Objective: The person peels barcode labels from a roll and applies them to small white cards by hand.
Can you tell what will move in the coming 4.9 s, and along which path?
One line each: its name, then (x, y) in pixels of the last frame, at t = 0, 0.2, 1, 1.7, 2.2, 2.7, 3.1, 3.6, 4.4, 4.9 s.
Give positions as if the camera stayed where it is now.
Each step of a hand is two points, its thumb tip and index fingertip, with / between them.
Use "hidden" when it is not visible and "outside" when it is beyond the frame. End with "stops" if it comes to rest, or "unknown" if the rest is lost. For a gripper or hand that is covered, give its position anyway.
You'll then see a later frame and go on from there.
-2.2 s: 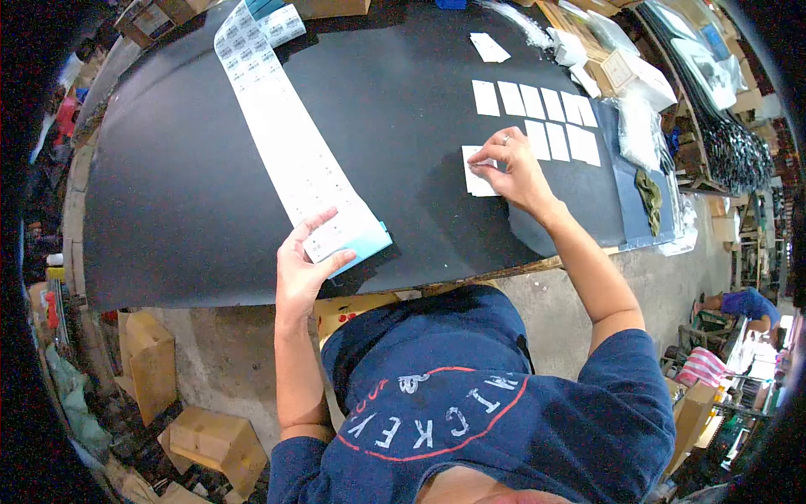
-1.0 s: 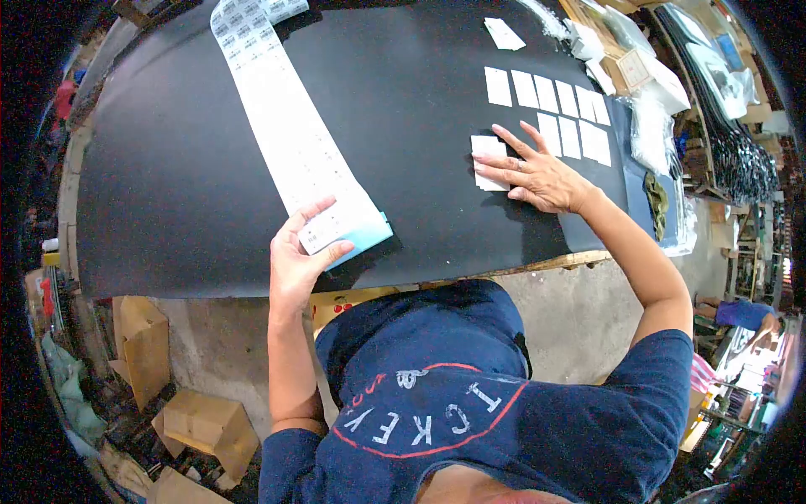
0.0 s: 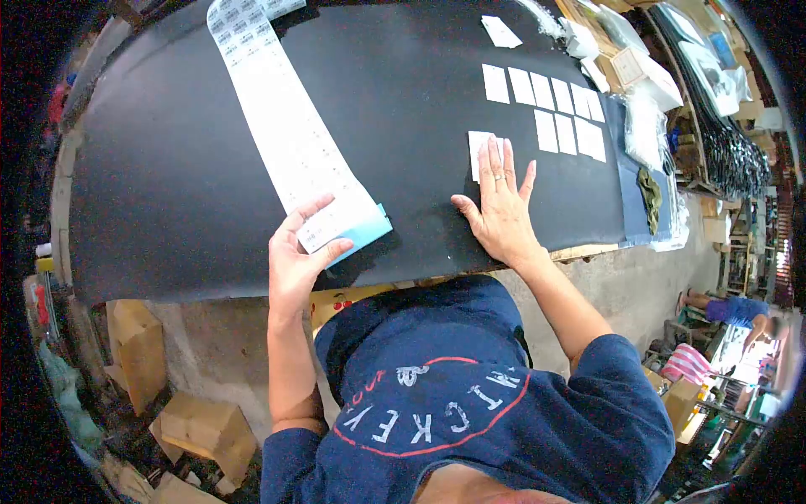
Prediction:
barcode sticker: hidden hidden hidden (347, 227) hidden hidden hidden (378, 207) (381, 225) (416, 221)
barcode sticker: hidden hidden hidden (317, 242) hidden hidden hidden (352, 225) (344, 225) (344, 224)
left hand: (352, 244)/(329, 197) (354, 242)/(330, 195) (356, 246)/(333, 193) (346, 243)/(333, 213) (338, 225)/(335, 212) (340, 216)/(338, 202) (344, 219)/(341, 205) (381, 240)/(368, 197) (378, 246)/(358, 188) (372, 244)/(352, 187)
right hand: (453, 197)/(486, 148) (454, 197)/(484, 149) (454, 205)/(485, 149) (362, 239)/(351, 201) (352, 223)/(352, 214) (357, 212)/(357, 206) (362, 220)/(359, 202) (395, 207)/(380, 209) (407, 232)/(383, 227) (446, 219)/(426, 222)

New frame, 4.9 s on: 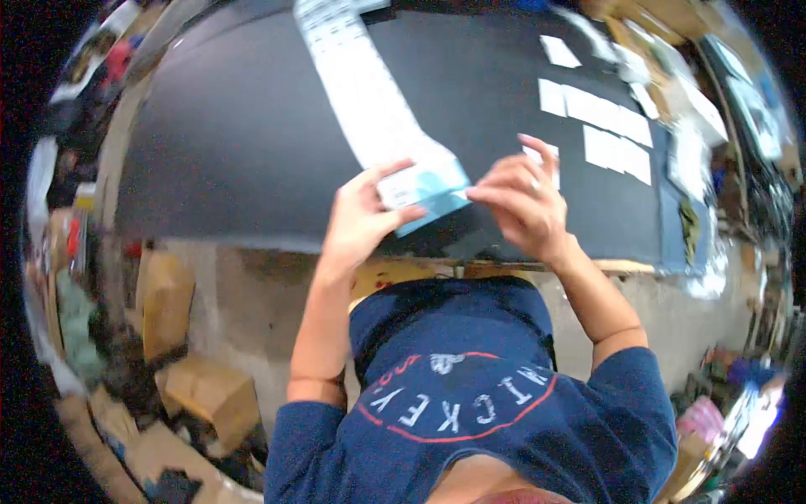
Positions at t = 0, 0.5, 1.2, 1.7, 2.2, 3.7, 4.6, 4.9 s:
small white card: (596, 146) (596, 146) (593, 145) (572, 147) (538, 161) (529, 157) stops
barcode sticker: (465, 194) (600, 144) (594, 144) (573, 147) (537, 160) hidden (531, 157) (531, 157)
barcode sticker: (398, 193) (381, 203) (378, 201) stops
left hand: (421, 214)/(410, 162) (403, 221)/(394, 176) (401, 219)/(392, 174) stops
right hand: (491, 198)/(474, 194) (603, 144)/(601, 139) (594, 143)/(593, 138) (577, 146)/(575, 140) (534, 159)/(535, 152) (509, 186)/(536, 145) (526, 180)/(550, 142) (505, 208)/(529, 163)

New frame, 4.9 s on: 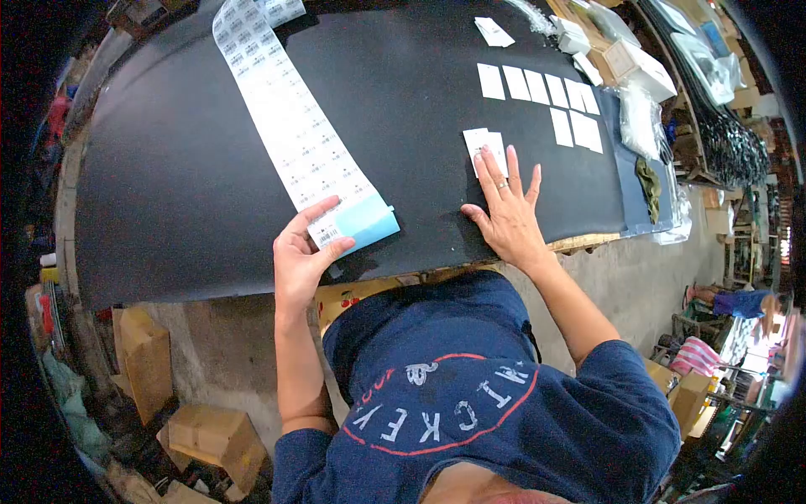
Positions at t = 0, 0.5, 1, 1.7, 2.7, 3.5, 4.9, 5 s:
long strip of barcode labels: (290, 126) (290, 124) (293, 124) (260, 110) (286, 116) stops
barcode sticker: (326, 233) (325, 234) (325, 235) (323, 236) hidden hidden (361, 201) (360, 202)
left hand: (353, 240)/(336, 200) (354, 242)/(336, 201) (353, 241)/(336, 199) (346, 240)/(336, 201) (350, 205)/(355, 192) (359, 205)/(360, 191) (384, 222)/(373, 176) (382, 222)/(368, 171)
right hand: (463, 208)/(480, 158) (480, 191)/(492, 146) (468, 189)/(483, 145) (368, 237)/(344, 200) (377, 206)/(365, 189) (383, 202)/(373, 196) (379, 193)/(364, 191) (379, 196)/(362, 194)

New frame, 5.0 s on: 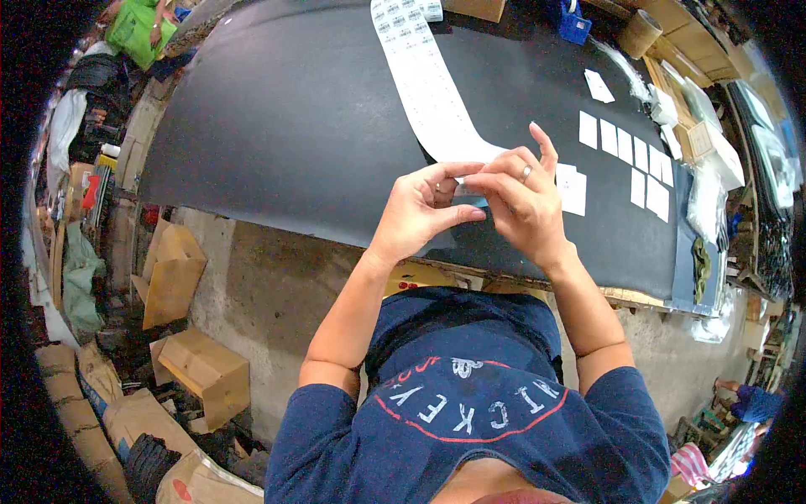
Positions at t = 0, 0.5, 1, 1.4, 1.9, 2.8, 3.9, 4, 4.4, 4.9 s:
long strip of barcode labels: (428, 93) (421, 101) (432, 113) (436, 104) (442, 110) (443, 110) (435, 111) (433, 112) stops
small white card: (637, 188) (637, 188) (637, 188) (637, 188) (637, 188) (639, 189) (569, 187) stops
barcode sticker: (469, 186) (461, 197) (581, 130) (596, 113) (647, 186) (641, 187) (569, 185) stops
left hand: (481, 209)/(481, 165) (409, 155)/(458, 164) (421, 187)/(434, 197) (427, 191)/(433, 188) (430, 198)/(429, 185) stops
right hand: (485, 188)/(474, 180) (486, 220)/(472, 205) (591, 126)/(588, 121) (600, 112)/(597, 108) (648, 186)/(647, 181) (642, 186)/(640, 180) (567, 188)/(569, 181) (569, 188)/(569, 174) (548, 209)/(573, 170) (538, 213)/(559, 175)

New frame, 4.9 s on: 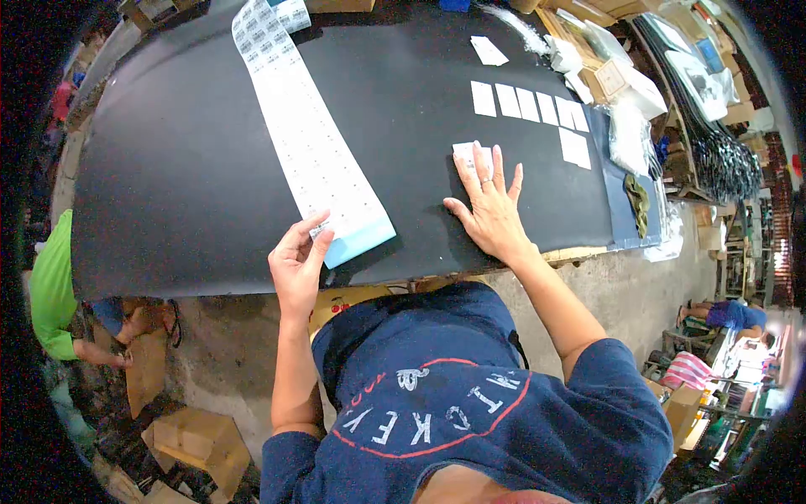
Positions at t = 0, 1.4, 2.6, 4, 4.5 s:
long strip of barcode labels: (304, 139) (290, 148) (298, 134) (298, 153) (324, 145)
barcode sticker: hidden (356, 216) (352, 207) hidden (405, 200)
left hand: (330, 230)/(324, 213) (340, 237)/(331, 205) (345, 221)/(339, 202) (381, 223)/(378, 208) (391, 221)/(386, 192)
right hand: (445, 203)/(459, 157) (357, 230)/(349, 211) (358, 214)/(360, 209) (411, 209)/(395, 208) (419, 200)/(402, 200)

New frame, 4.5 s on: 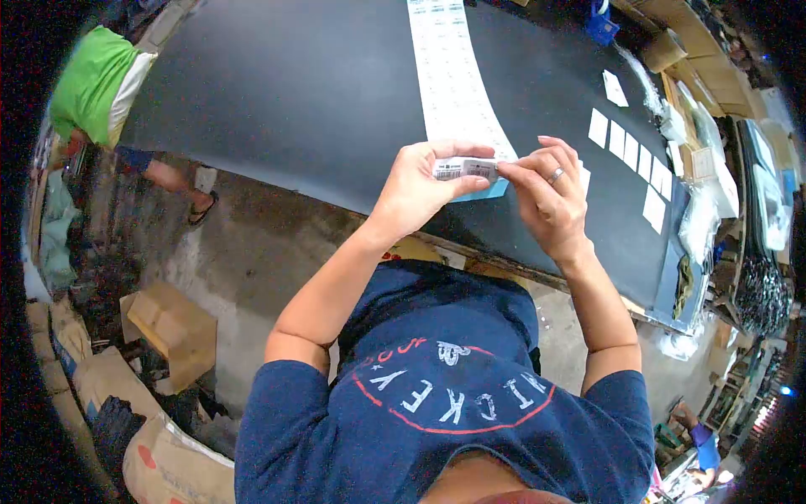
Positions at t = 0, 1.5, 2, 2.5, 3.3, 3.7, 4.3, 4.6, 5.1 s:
small white card: (651, 207) (651, 207) (651, 207) (653, 208) (645, 201) (574, 183) stops
barcode sticker: (506, 169) (508, 200) (667, 204) (654, 208) (646, 200) (573, 180) stops
left hand: (484, 184)/(488, 154) (474, 209)/(477, 157) (449, 204)/(450, 157) (449, 200)/(448, 156) stops
right hand: (519, 176)/(507, 166) (527, 208)/(513, 204) (670, 202)/(669, 199) (655, 205)/(655, 201) (648, 199)/(649, 194) (571, 180)/(571, 175) (570, 182)/(573, 155) (576, 195)/(582, 157) (542, 209)/(572, 168)

